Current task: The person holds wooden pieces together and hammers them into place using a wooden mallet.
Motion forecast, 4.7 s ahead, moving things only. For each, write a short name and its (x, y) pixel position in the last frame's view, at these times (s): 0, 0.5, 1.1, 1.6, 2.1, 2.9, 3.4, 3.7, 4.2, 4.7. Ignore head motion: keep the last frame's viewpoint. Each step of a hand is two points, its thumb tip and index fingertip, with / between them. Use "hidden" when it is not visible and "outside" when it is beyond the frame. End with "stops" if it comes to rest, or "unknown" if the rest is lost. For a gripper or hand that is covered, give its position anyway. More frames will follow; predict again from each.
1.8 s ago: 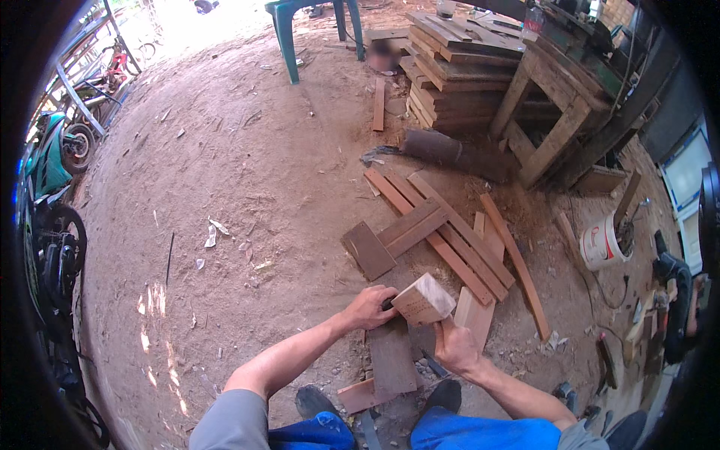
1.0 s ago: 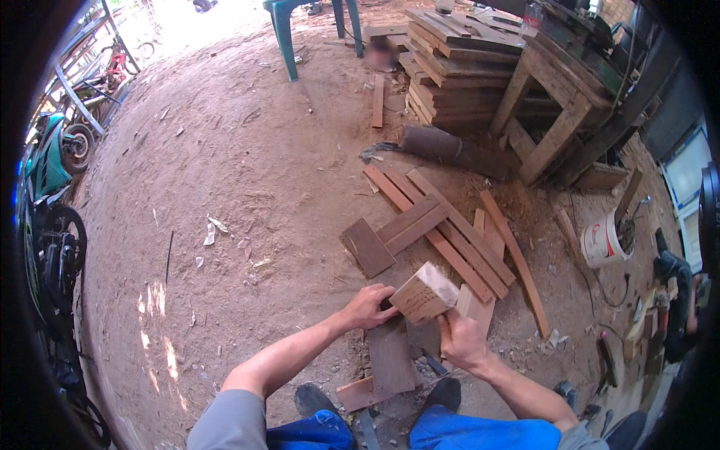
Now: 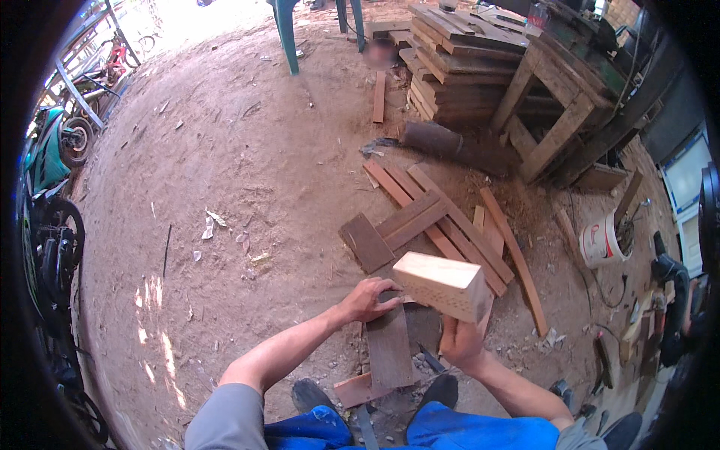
wooden mallet with pitted block head: (441, 286) (411, 291) (442, 283) (419, 288) (429, 279) (448, 277) (417, 292) (432, 292) (424, 286) (448, 287)
right hand: (444, 313)/(445, 298) (430, 319)/(431, 309) (442, 311)/(443, 301) (440, 312)/(440, 304) (441, 312)/(441, 303) (450, 309)/(446, 303) (439, 317)/(441, 306) (445, 317)/(441, 312) (439, 316)/(438, 311) (444, 315)/(444, 305)

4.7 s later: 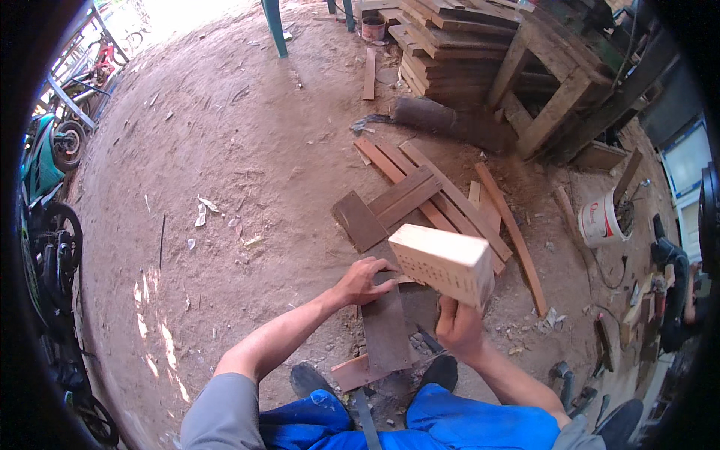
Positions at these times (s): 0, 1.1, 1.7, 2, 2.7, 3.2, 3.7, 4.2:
wooden mallet with pitted block head: (442, 263) (431, 267) (414, 265) (410, 266) (441, 267) (438, 266) (515, 236) (555, 246)
left hand: (394, 282)/(395, 266) (394, 280)/(391, 268) (391, 285)/(390, 271) (392, 283)/(390, 271) (385, 257)/(386, 258) (388, 258)/(378, 266) (389, 260)/(379, 270) (386, 255)/(376, 272)
right hand: (439, 293)/(439, 282) (435, 295)/(435, 288) (430, 300)/(431, 292) (428, 296)/(431, 291) (448, 295)/(445, 299) (451, 287)/(447, 292) (487, 284)/(475, 281) (500, 293)/(488, 288)

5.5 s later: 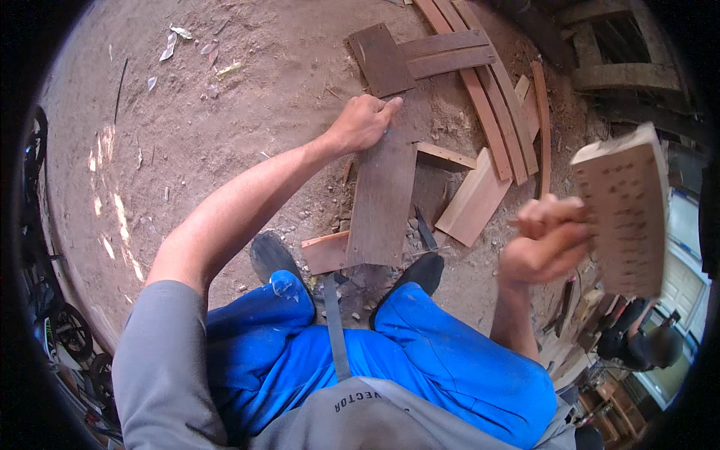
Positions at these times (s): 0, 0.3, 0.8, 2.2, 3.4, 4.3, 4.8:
wooden mallet with pitted block head: (622, 211) (573, 144) (616, 214) (553, 152) (559, 172) (464, 186) (452, 188)
dark wooden board joined to an upright panel: (384, 198) (381, 200) (381, 199) (376, 198) (373, 196) (387, 172) (374, 199)
left hand: (403, 102)/(383, 125) (402, 101)/(382, 125) (402, 101)/(384, 125) (399, 98)/(383, 123) (391, 92)/(381, 123) (402, 71)/(385, 88) (395, 127)/(373, 114)
right hand: (537, 212)/(517, 217) (531, 193)/(514, 201) (515, 200)/(510, 189) (496, 197)/(492, 196) (495, 181)/(491, 173) (474, 216)/(471, 205) (464, 224)/(463, 211)

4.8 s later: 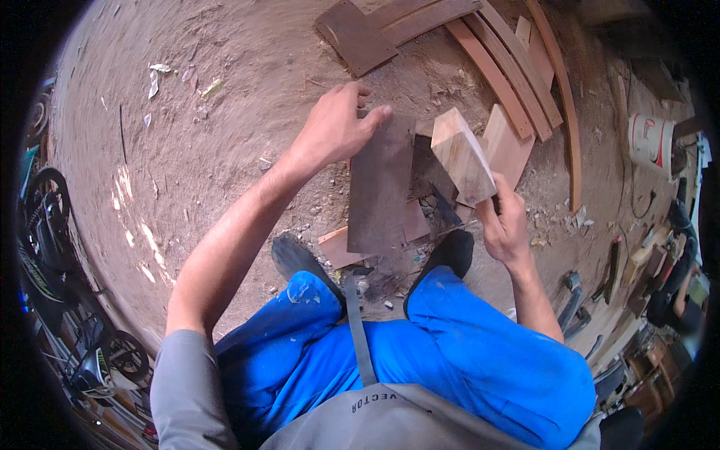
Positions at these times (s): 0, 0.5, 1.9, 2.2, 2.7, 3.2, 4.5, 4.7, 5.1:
wooden mallet with pitted block head: (462, 156) (397, 271) (400, 223) (468, 162) (495, 144) (508, 143) (488, 152) (489, 148) (505, 161)
dark wooden board joined to an upright panel: (380, 182) (375, 176) (379, 171) (389, 174) (395, 160) (397, 157) (371, 165) (370, 164) (382, 156)
left hand: (384, 102)/(362, 93) (389, 93)/(372, 108) (396, 99)/(378, 108) (401, 80)/(384, 94) (433, 108)/(386, 78) (433, 123)/(396, 73) (415, 133)/(415, 68) (414, 118)/(396, 72) (420, 95)/(390, 82)
right hand: (483, 195)/(480, 181) (452, 255)/(439, 244) (457, 225)/(449, 215) (480, 193)/(477, 184) (509, 178)/(498, 183) (517, 182)/(510, 184) (490, 186)/(483, 181) (491, 186)/(484, 180) (501, 206)/(503, 198)

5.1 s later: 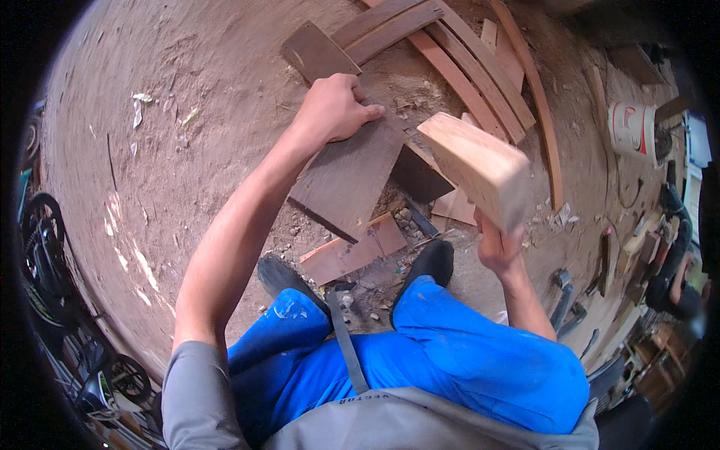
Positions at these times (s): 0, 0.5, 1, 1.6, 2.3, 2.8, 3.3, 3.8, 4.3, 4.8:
wooden mallet with pitted block head: (475, 169) (495, 175) (448, 164) (449, 184) (468, 157) (480, 139) (649, 181) (626, 175) (616, 189) (502, 147)
dark wooden board joined to an upright panel: (352, 174) (363, 166) (364, 167) (356, 174) (353, 181) (346, 185) (343, 185) (337, 184) (333, 184) (327, 184)
left hand: (384, 112)/(356, 101) (378, 110)/(364, 106) (372, 109)/(362, 106) (371, 117)/(364, 112) (365, 113)/(362, 111) (372, 122)/(360, 116) (371, 125)/(358, 118) (369, 123)/(356, 118) stops
right hand: (473, 214)/(476, 206) (472, 197)/(463, 185) (445, 209)/(447, 183) (434, 216)/(444, 191) (473, 203)/(468, 188) (490, 179)/(474, 188) (612, 199)/(585, 197) (581, 184)/(555, 178) (587, 194)/(561, 179) (496, 180)/(483, 169)

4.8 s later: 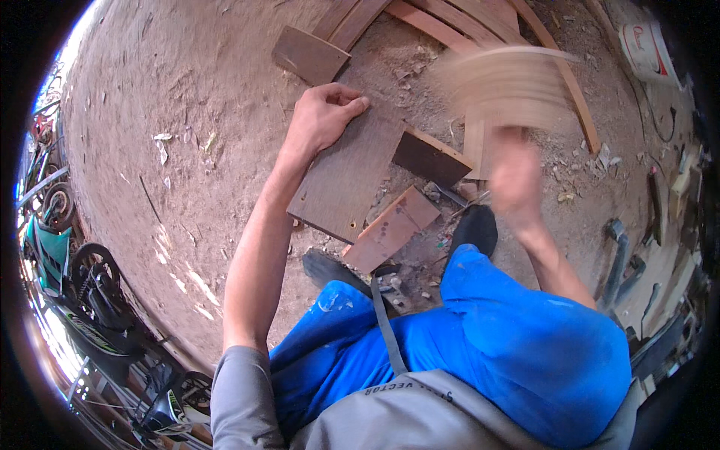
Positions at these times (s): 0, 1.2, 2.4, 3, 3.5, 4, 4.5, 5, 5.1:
wooden mallet with pitted block head: (506, 90) (628, 77) (588, 74) (504, 74) (532, 86) (527, 105) (530, 115) (543, 119) (542, 118)
dark wooden board joined to an upright panel: (348, 171) (341, 173) (341, 177) (339, 176) (338, 177) (339, 186) (312, 171) (270, 85) (284, 100)
left hand: (367, 101)/(357, 100) (363, 101)/(355, 101) (362, 105)/(354, 105) (360, 101)/(351, 101) (362, 104)/(353, 104) (356, 121)/(330, 121) (320, 130)/(295, 97) (239, 94)/(211, 91) (266, 106)/(242, 98)
right hand: (508, 127)/(494, 119) (571, 104)/(547, 108) (533, 116)/(523, 127) (492, 137)/(493, 140) (510, 136)/(495, 142) (522, 148)/(524, 143) (528, 147)/(529, 141) (518, 168)/(545, 140) (509, 184)/(531, 146)

